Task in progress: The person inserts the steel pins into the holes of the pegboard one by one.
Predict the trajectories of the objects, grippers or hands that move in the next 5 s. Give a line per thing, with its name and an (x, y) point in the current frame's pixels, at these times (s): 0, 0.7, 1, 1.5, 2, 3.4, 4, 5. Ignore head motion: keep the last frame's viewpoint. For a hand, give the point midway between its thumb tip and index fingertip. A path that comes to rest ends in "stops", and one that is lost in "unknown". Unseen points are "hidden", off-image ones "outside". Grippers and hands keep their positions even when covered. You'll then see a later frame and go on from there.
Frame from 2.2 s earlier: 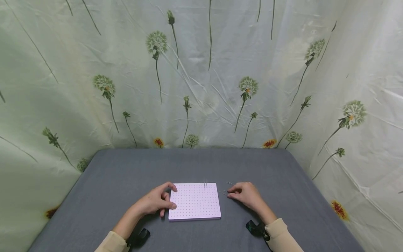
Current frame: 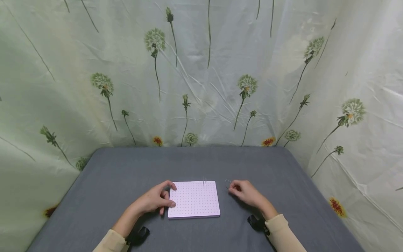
thin steel pin: hidden (231, 185) (227, 181) (218, 174) (212, 177) (208, 182) stops
right hand: (228, 193) (230, 188) (226, 184) (216, 177) (210, 179) (207, 183) (213, 178) (227, 196)

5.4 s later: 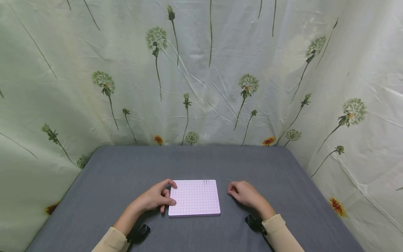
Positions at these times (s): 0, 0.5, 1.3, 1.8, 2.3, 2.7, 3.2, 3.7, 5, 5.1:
thin steel pin: hidden (229, 187) (229, 180) (220, 176) (214, 179) (212, 180) stops
right hand: (228, 195) (229, 191) (228, 183) (219, 179) (213, 179) (210, 180) stops

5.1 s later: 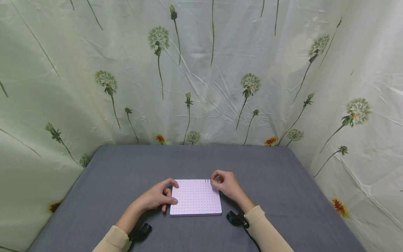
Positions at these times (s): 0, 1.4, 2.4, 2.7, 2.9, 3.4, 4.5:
right hand: (210, 182) (237, 176) (234, 184) (235, 184) (234, 185) (235, 187) (236, 179)

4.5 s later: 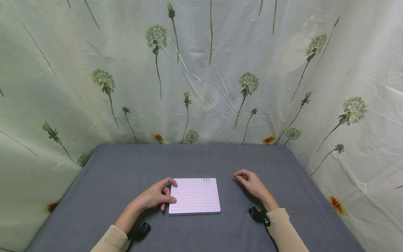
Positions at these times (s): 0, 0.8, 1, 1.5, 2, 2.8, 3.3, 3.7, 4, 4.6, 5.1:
thin steel pin: (234, 176) (233, 171) (230, 167) (223, 164) (217, 169) (212, 176) (210, 179) stops
right hand: (234, 178) (231, 173) (228, 169) (222, 165) (215, 170) (211, 177) (210, 180) (212, 177) (222, 172) (233, 181) (233, 184)

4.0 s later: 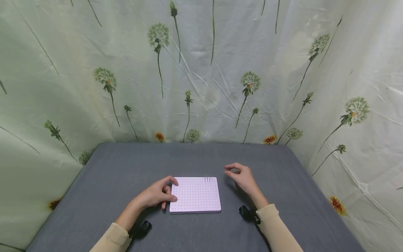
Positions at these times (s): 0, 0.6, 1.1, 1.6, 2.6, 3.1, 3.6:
thin steel pin: hidden (234, 183) (234, 183) (235, 182) (233, 174) (224, 173) hidden
right hand: (223, 171) (233, 180) (233, 183) (235, 182) (232, 176) (222, 174) unknown

